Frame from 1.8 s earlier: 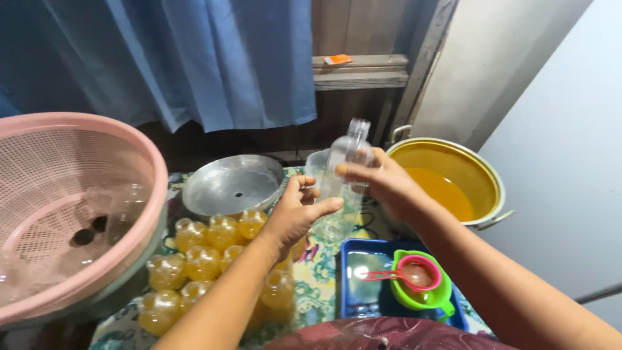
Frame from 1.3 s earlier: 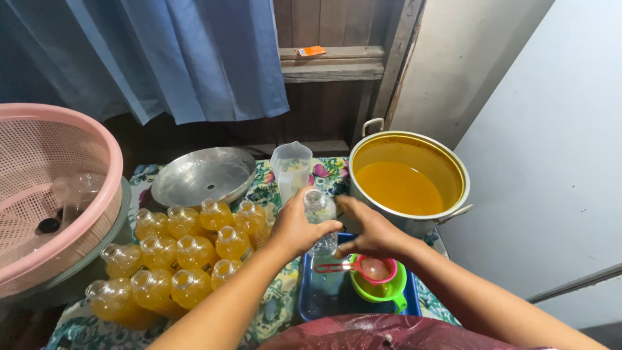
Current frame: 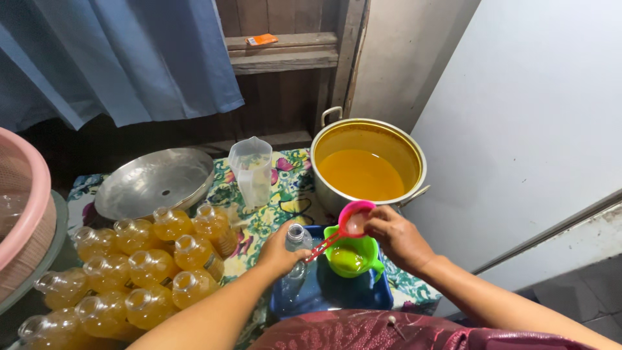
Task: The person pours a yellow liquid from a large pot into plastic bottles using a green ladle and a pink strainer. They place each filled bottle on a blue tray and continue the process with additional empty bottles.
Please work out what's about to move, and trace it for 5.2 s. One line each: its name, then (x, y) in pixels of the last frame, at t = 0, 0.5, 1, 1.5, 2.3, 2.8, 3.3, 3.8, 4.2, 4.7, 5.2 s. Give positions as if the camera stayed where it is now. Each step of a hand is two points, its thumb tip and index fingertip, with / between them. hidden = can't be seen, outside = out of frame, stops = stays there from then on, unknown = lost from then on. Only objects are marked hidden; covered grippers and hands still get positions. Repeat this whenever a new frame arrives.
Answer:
clear plastic bottle: (295, 261) (308, 253) (304, 259) stops
small red-pink strainer: (355, 223) (334, 191) (307, 218) (303, 209) (303, 215) (304, 215) (301, 226) stops
pink funnel: (358, 218) (336, 199) (312, 212) (310, 218) stops
green ladle cup: (352, 255) (352, 255) (352, 255) (352, 255) (358, 225) (364, 145) (369, 174) (355, 184) (355, 168) (381, 135) (365, 180)
left hand: (308, 254)/(295, 224) (310, 245)/(299, 223) (266, 240)/(265, 226) (287, 233)/(279, 236) (281, 232)/(278, 236) (281, 230)/(277, 236) (276, 246)/(273, 250) (277, 245)/(273, 249) (278, 240)/(276, 244) (278, 236)/(275, 240) (277, 236)/(274, 238)
right hand: (370, 233)/(369, 232) (354, 205)/(351, 198) (325, 231)/(320, 227) (348, 226)/(339, 205) (384, 229)/(380, 234) (374, 151)/(375, 164) (369, 181)/(385, 176) (357, 190)/(372, 189) (368, 165)/(367, 171) (413, 130)/(405, 140) (403, 156)/(396, 170)

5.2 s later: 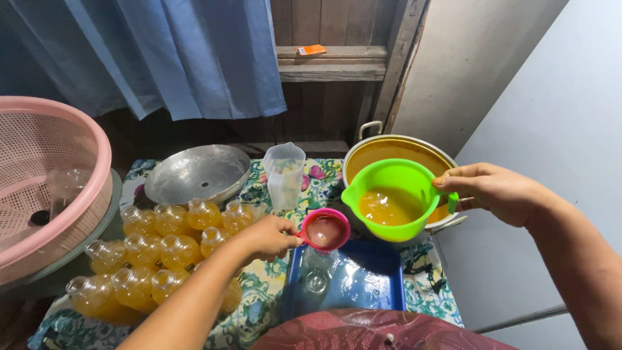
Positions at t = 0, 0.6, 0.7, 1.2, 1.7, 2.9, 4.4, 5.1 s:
green ladle cup: (393, 199) (387, 214) (386, 214) (386, 215) (387, 213) (386, 211) (387, 207) (388, 203)
right hand: (441, 180)/(432, 193) (421, 191)/(422, 203) (418, 191)/(421, 203) (416, 192)/(421, 203) (417, 193)/(422, 202) (412, 189)/(422, 198) (410, 185)/(423, 192) (408, 180)/(420, 186)

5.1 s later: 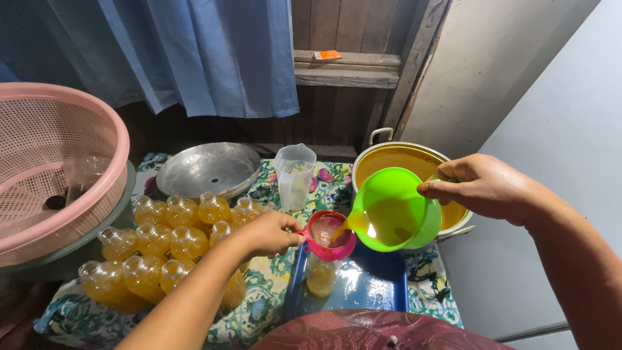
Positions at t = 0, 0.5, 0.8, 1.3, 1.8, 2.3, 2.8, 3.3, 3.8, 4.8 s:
green ladle cup: (396, 209) (397, 208) (398, 207) (397, 210) (395, 210) (391, 211) (387, 210) (384, 212) (378, 212) (359, 205)
right hand: (417, 186)/(428, 194) (418, 185)/(429, 192) (416, 184)/(430, 191) (411, 184)/(428, 194) (402, 185)/(426, 195) (396, 189)/(424, 195) (388, 190)/(414, 190) (381, 193)/(402, 187) (373, 200)/(393, 187) (365, 215)/(377, 198)

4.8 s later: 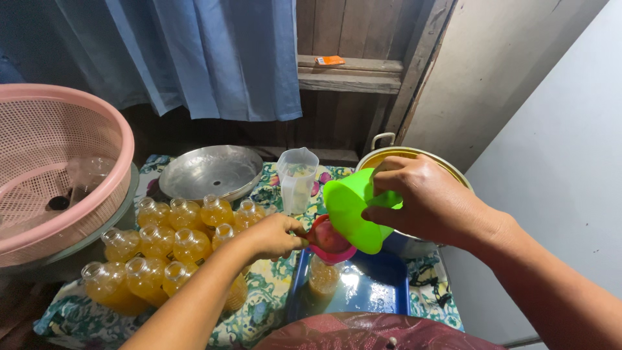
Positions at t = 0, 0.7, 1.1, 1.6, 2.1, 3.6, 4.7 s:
green ladle cup: (362, 209) (414, 202) (419, 220) (396, 219) (414, 185) (392, 213) (393, 213)
left hand: (305, 245)/(306, 243) (301, 243)/(299, 245) (294, 245)/(291, 248) (295, 244)/(293, 246) (295, 243)/(293, 245) (304, 240)/(302, 242) (303, 239)/(302, 242)
right hand: (368, 219)/(379, 202) (422, 193)/(432, 199) (414, 226)/(427, 219) (403, 215)/(408, 225) (451, 180)/(444, 181) (426, 186)/(425, 195) (424, 184)/(425, 191)

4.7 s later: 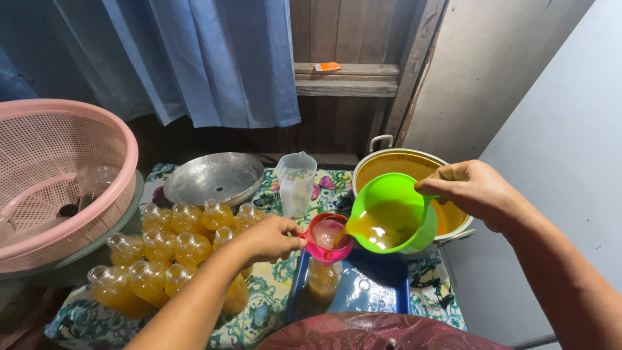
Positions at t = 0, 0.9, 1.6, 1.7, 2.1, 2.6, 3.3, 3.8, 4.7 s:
right hand: (423, 185)/(425, 192) (420, 181)/(425, 184) (417, 177)/(426, 182) (418, 178)/(427, 181) (417, 177)/(427, 183) (417, 174)/(428, 180) (413, 175)/(428, 176) (411, 177)/(428, 175) (404, 180)/(423, 177)

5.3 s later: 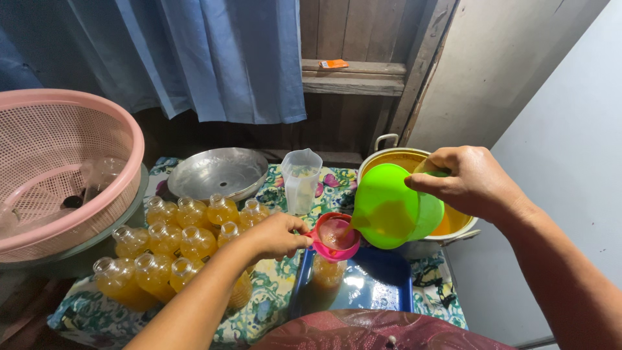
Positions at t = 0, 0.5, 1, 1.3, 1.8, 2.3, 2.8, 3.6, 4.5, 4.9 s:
green ladle cup: (397, 206) (394, 205) (394, 206) (391, 206) (380, 207) (368, 205) (361, 202) (420, 222) (425, 190) (405, 212)
right hand: (406, 179)/(423, 177) (404, 178)/(421, 175) (398, 180)/(417, 177) (393, 181)/(413, 175) (382, 189)/(394, 179) (371, 196)/(380, 184) (371, 205)/(378, 191) (415, 226)/(424, 220) (470, 177)/(461, 183) (459, 186)/(447, 194)

